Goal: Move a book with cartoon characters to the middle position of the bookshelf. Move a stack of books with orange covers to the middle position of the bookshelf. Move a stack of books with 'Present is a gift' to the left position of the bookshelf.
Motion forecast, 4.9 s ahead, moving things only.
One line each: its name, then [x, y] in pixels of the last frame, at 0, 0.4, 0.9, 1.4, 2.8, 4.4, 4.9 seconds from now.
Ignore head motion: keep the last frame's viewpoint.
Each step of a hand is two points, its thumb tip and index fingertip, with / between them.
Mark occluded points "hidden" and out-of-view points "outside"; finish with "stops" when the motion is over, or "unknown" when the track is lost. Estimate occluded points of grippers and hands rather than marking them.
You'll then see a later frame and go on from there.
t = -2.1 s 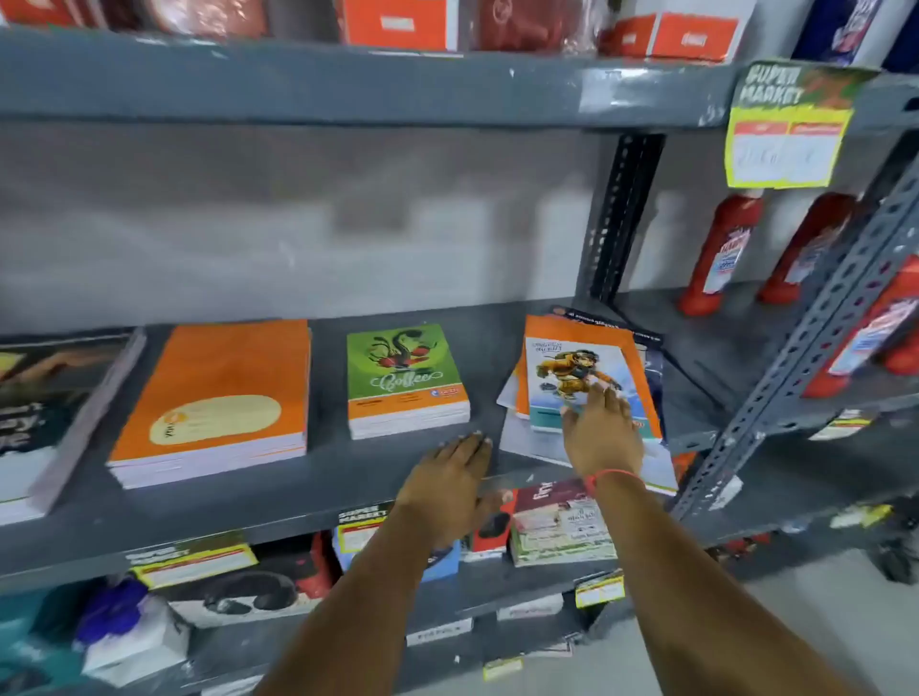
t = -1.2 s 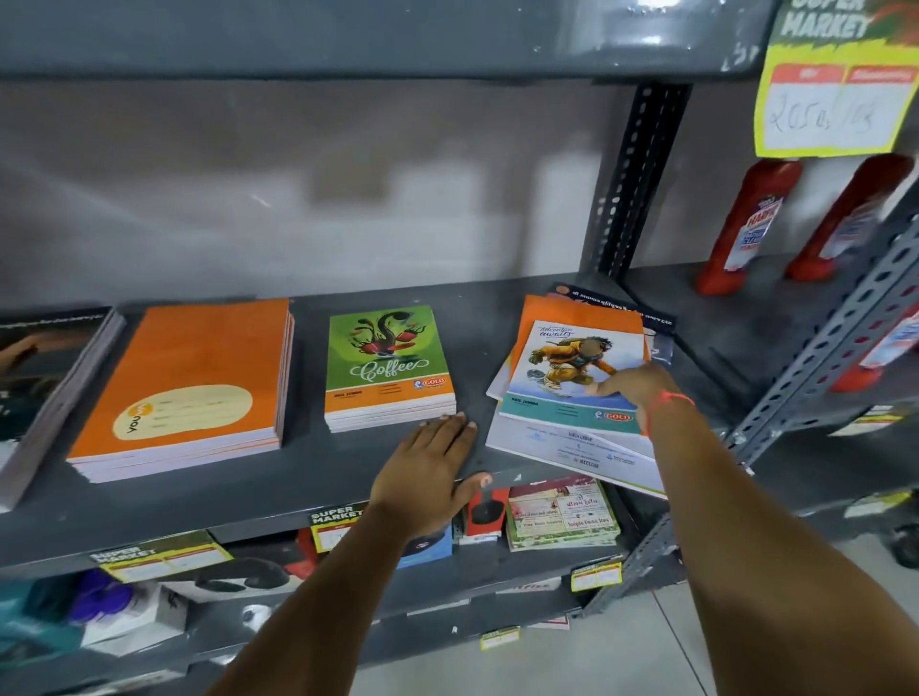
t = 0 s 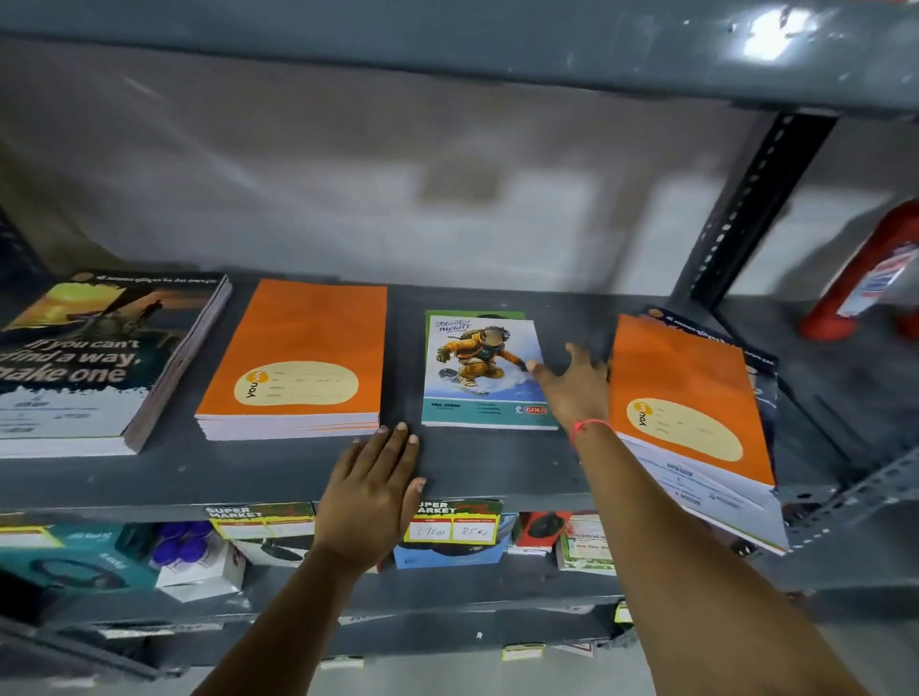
orange notebooks: [686, 395] [694, 386] [710, 394] [619, 343] [306, 357] stops
'Present is a gift' book: [704, 481] [704, 481] [704, 481] [704, 481] [704, 481] [574, 314] [143, 302]
left hand: [424, 469]/[410, 456] [612, 414]/[608, 416] [632, 406]/[622, 408] [534, 363]/[547, 365] [443, 354]/[458, 355] [462, 343]/[469, 337] outside
right hand: [531, 356]/[571, 342] [733, 449]/[750, 444] [747, 460]/[754, 460] [670, 395]/[688, 383] [564, 356]/[559, 343] [653, 381]/[671, 372] [180, 354]/[165, 346]

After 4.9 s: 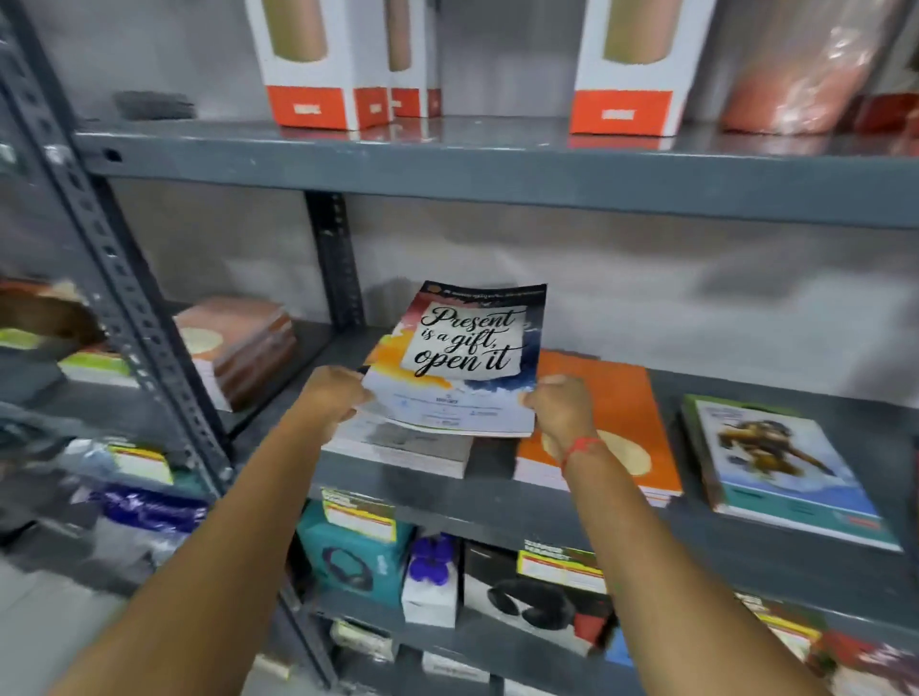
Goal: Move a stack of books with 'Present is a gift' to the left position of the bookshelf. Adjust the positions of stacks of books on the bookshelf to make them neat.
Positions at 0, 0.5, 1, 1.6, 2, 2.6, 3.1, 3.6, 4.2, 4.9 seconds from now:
'Present is a gift' book: [459, 359] [418, 396] [409, 399] [378, 382] [378, 382] [378, 382] [378, 382] hidden hidden hidden
'Present is a gift' book: outside outside outside outside outside outside [577, 386] [382, 405] [372, 404] [388, 397]
stack of large dark-covered books: [402, 442] [402, 442] hidden hidden hidden hidden hidden hidden [383, 458] [389, 449]
left hand: [369, 398]/[371, 388] [311, 421]/[319, 421] [354, 402]/[354, 385] outside outside/[907, 566] outside/[902, 516] [458, 420]/[451, 407] [306, 443]/[312, 448] [321, 457]/[322, 414] [317, 446]/[315, 419]
right hand: [521, 406]/[532, 399] [460, 438]/[459, 438] [519, 417]/[519, 388] outside outside outside [630, 420]/[647, 420] [448, 442]/[458, 455] [419, 476]/[466, 430] [436, 470]/[463, 432]

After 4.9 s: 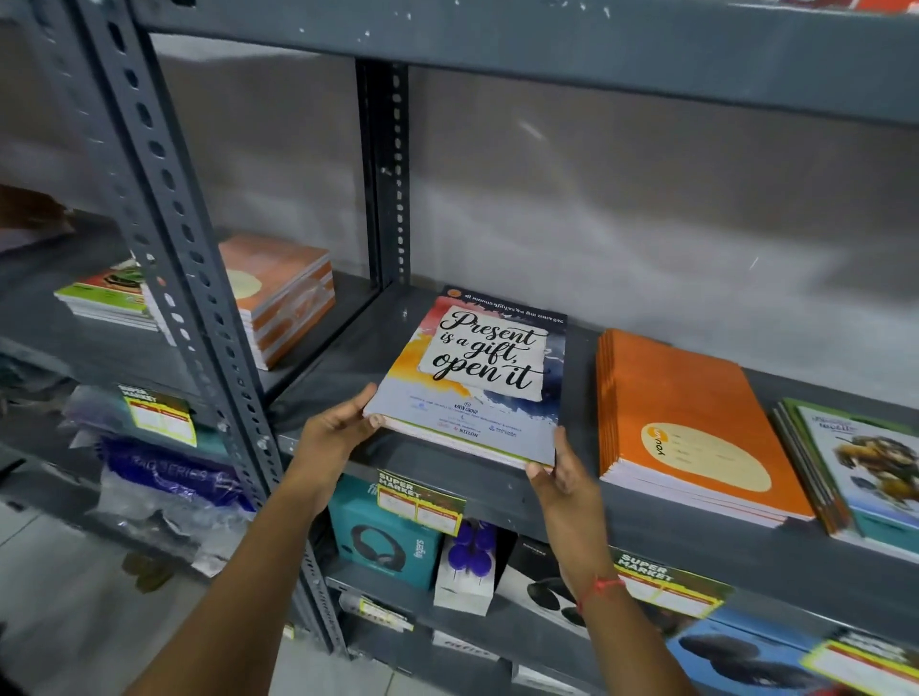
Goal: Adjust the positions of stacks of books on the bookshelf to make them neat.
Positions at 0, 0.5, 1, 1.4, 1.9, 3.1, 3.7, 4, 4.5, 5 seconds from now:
left hand: [380, 420]/[374, 387] [381, 413]/[373, 384] [381, 408]/[374, 384] [382, 407]/[375, 385] [381, 404]/[372, 383] [636, 456]/[612, 423] [628, 462]/[612, 431] [630, 462]/[613, 434] [622, 462]/[605, 435] [629, 451]/[607, 427]
right hand: [524, 463]/[552, 420] [526, 463]/[551, 421] [529, 456]/[552, 421] [530, 452]/[552, 423] [534, 451]/[550, 426] [793, 495]/[786, 468] [785, 515]/[785, 473] [781, 512]/[784, 471] [778, 512]/[780, 478] [789, 509]/[788, 473]

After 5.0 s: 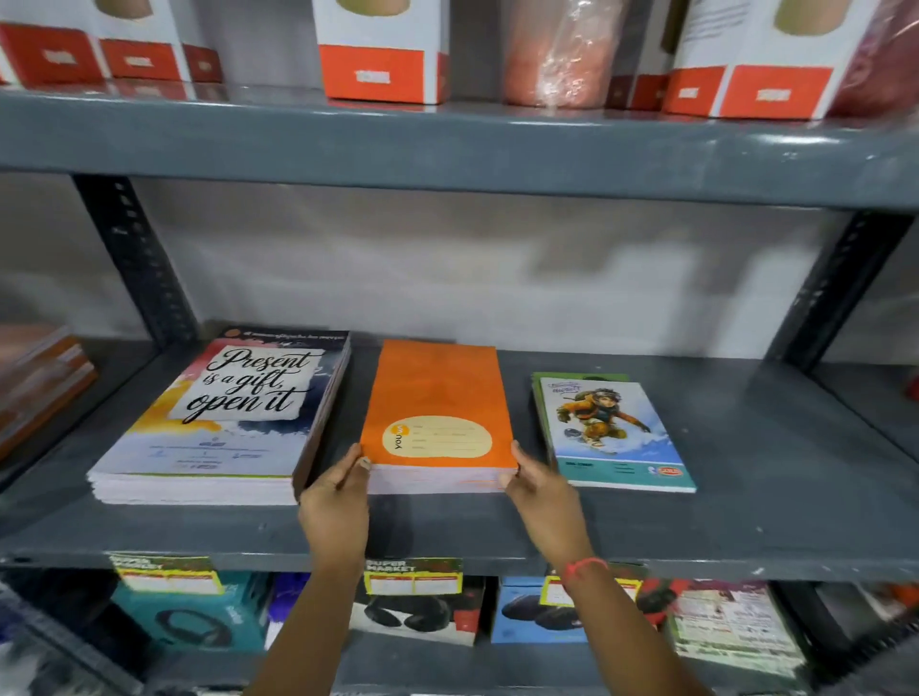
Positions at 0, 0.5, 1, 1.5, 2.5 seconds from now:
cartoon monkey cover book: [610, 428] [610, 428] [593, 427] [589, 422] [588, 415]
stack of green Coffee notebooks: [541, 409] [541, 409] [593, 376] [595, 478] [591, 474]
left hand: [364, 460]/[351, 442] [581, 473]/[547, 441] [576, 486]/[550, 449] [570, 477]/[551, 452] [563, 464]/[548, 449]
right hand: [503, 473]/[509, 441] [698, 458]/[694, 438] [669, 489]/[665, 443] [667, 479]/[668, 443] [667, 468]/[668, 442]

